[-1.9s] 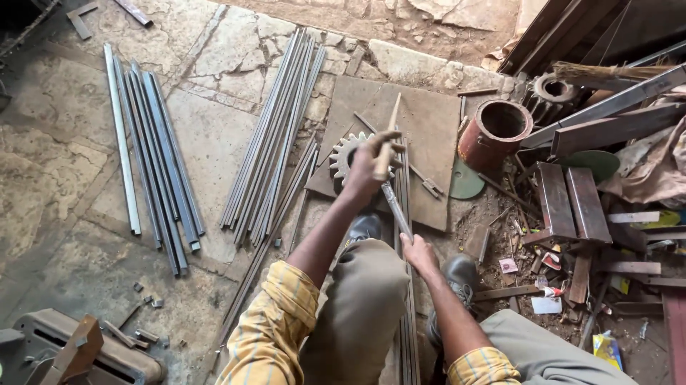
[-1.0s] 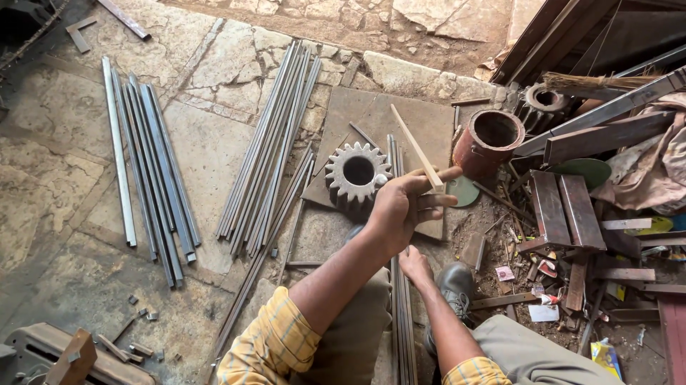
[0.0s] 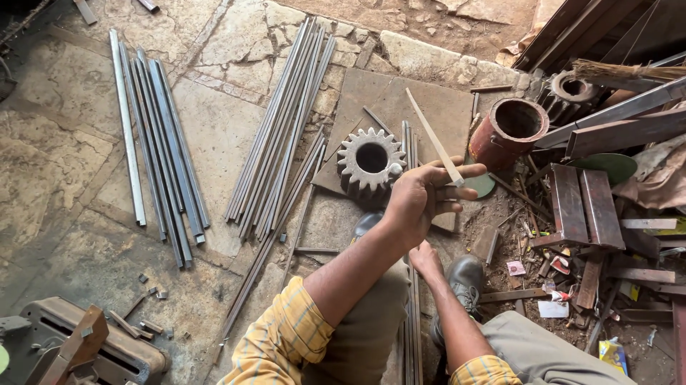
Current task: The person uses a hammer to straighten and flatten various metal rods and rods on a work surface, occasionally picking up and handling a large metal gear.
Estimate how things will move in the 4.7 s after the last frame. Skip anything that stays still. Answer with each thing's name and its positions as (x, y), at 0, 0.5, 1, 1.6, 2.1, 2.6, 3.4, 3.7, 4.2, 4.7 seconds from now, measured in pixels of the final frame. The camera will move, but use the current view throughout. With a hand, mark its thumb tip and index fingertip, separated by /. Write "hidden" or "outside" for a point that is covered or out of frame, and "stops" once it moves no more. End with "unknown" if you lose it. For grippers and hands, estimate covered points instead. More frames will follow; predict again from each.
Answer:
metal hammer: (403, 196) (402, 196) (402, 195) (400, 193) (399, 197) (408, 201) (444, 166) (406, 191) (407, 196) (459, 129)
thin square metal rod: (432, 134) (431, 133) (436, 135) (439, 140) (435, 143) (419, 142) (381, 183) (373, 198) (355, 239) (328, 269)
left hand: (438, 175)/(460, 160) (436, 175)/(460, 159) (444, 178)/(468, 166) (448, 179)/(473, 175) (443, 172)/(467, 191) (419, 169)/(435, 180) (341, 256)/(343, 266) (329, 274)/(327, 285) (314, 307)/(315, 318) (290, 327)/(285, 324)
right hand: (412, 242)/(417, 240) (412, 240)/(417, 237) (412, 243)/(418, 240) (410, 242)/(418, 241) (407, 243)/(417, 244) (413, 246)/(420, 255) (440, 220)/(431, 228) (421, 217)/(422, 235) (422, 212)/(423, 232) (451, 165)/(435, 181)

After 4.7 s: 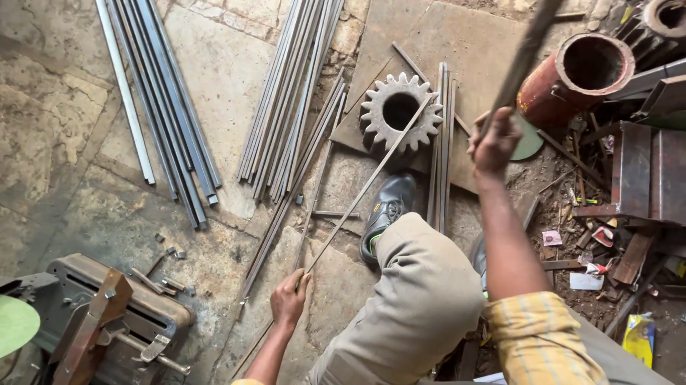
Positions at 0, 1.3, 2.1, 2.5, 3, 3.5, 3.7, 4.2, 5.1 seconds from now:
metal hammer: (525, 59) (432, 146) (432, 154) (432, 151) (431, 155) (430, 157) (431, 156) (431, 154) (434, 149)
thin square metal rod: (345, 217) (481, 72) (509, 55) (508, 48) (508, 58) (510, 74) (516, 73) (509, 50) (495, 54)
left hand: (308, 275)/(303, 270) (476, 122)/(499, 141) (515, 109)/(545, 119) (517, 93)/(539, 125) (515, 105)/(534, 140) (521, 134)/(551, 149) (531, 142)/(562, 135) (513, 110)/(544, 113) (495, 111)/(532, 118)
right hand: (505, 110)/(480, 128) (435, 192)/(438, 202) (430, 205)/(442, 194) (430, 199)/(442, 193) (430, 198)/(442, 196) (430, 198)/(441, 199) (430, 198)/(440, 201) (430, 200)/(440, 205) (441, 202)/(442, 217)

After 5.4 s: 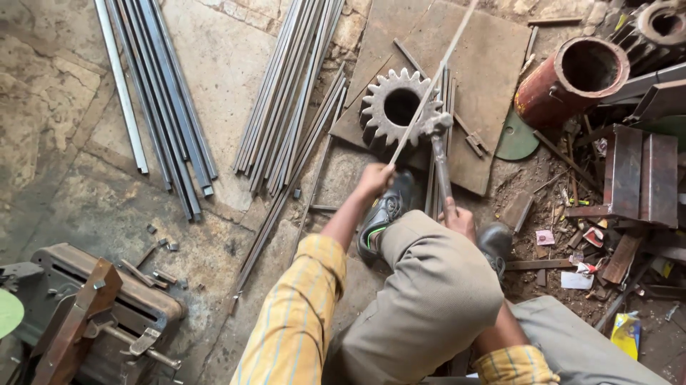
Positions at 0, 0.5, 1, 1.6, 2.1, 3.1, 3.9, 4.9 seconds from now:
metal hammer: (442, 166) (516, 113) (440, 150) (431, 145) (432, 152) (493, 105) (432, 143) (441, 167)
thin square metal rod: (429, 94) (406, 131) (399, 137) (484, 75) (490, 77) (401, 138) (450, 121) (401, 148)
left hand: (394, 164)/(396, 177) (346, 236)/(350, 246) (346, 237)/(350, 249) (495, 127)/(524, 135) (502, 115)/(524, 143) (366, 223)/(369, 231) (443, 148)/(461, 165) (398, 156)/(400, 167)
right hand: (448, 200)/(442, 220) (497, 177)/(479, 183) (446, 183)/(442, 206) (435, 190)/(436, 200) (435, 193)/(435, 209) (479, 169)/(461, 173) (440, 198)/(440, 214) (449, 202)/(440, 223)

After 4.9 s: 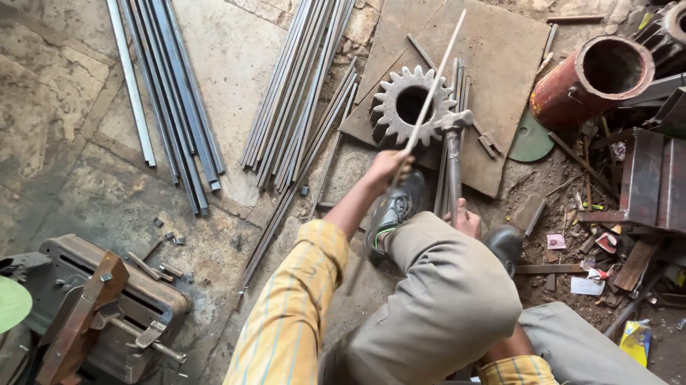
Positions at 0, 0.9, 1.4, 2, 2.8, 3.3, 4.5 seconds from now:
metal hammer: (453, 164) (505, 86) (472, 142) (473, 148) (462, 105) (488, 72) (483, 206)
thin square metal rod: (413, 142) (378, 189) (375, 210) (361, 204) (363, 183) (357, 199) (312, 85)
left hand: (409, 151)/(411, 162) (338, 252)/(337, 252) (324, 284)/(323, 283) (358, 210)/(350, 213) (378, 178)/(373, 172) (375, 179)/(372, 180) (306, 149)/(300, 142)
right hand: (460, 201)/(449, 221) (499, 150)/(482, 164) (463, 176)/(463, 194) (485, 199)/(490, 195) (504, 144)/(510, 129) (513, 132)/(521, 118) (475, 255)/(476, 257)

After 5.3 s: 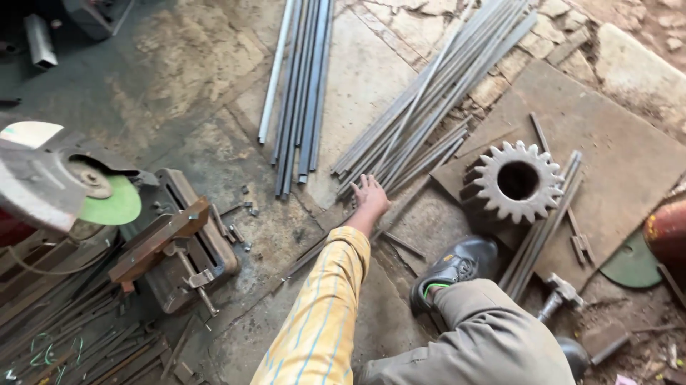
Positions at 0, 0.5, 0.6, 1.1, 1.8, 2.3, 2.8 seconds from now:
metal hammer: (550, 307) (544, 303) (549, 306) (554, 350) (547, 349) stops
thin square metal rod: hidden hidden hidden hidden hidden (562, 240) (643, 210)
left hand: (388, 201)/(376, 180) (384, 202)/(369, 182) (410, 197)/(393, 176) outside outside/(685, 268) (625, 259)/(602, 233) (637, 267)/(650, 286)
right hand: (429, 280)/(435, 282) (425, 293)/(435, 297) (438, 308)/(449, 313) (472, 361)/(485, 369) (465, 358)/(477, 365) (516, 297)/(511, 303) (643, 222)/(612, 207)

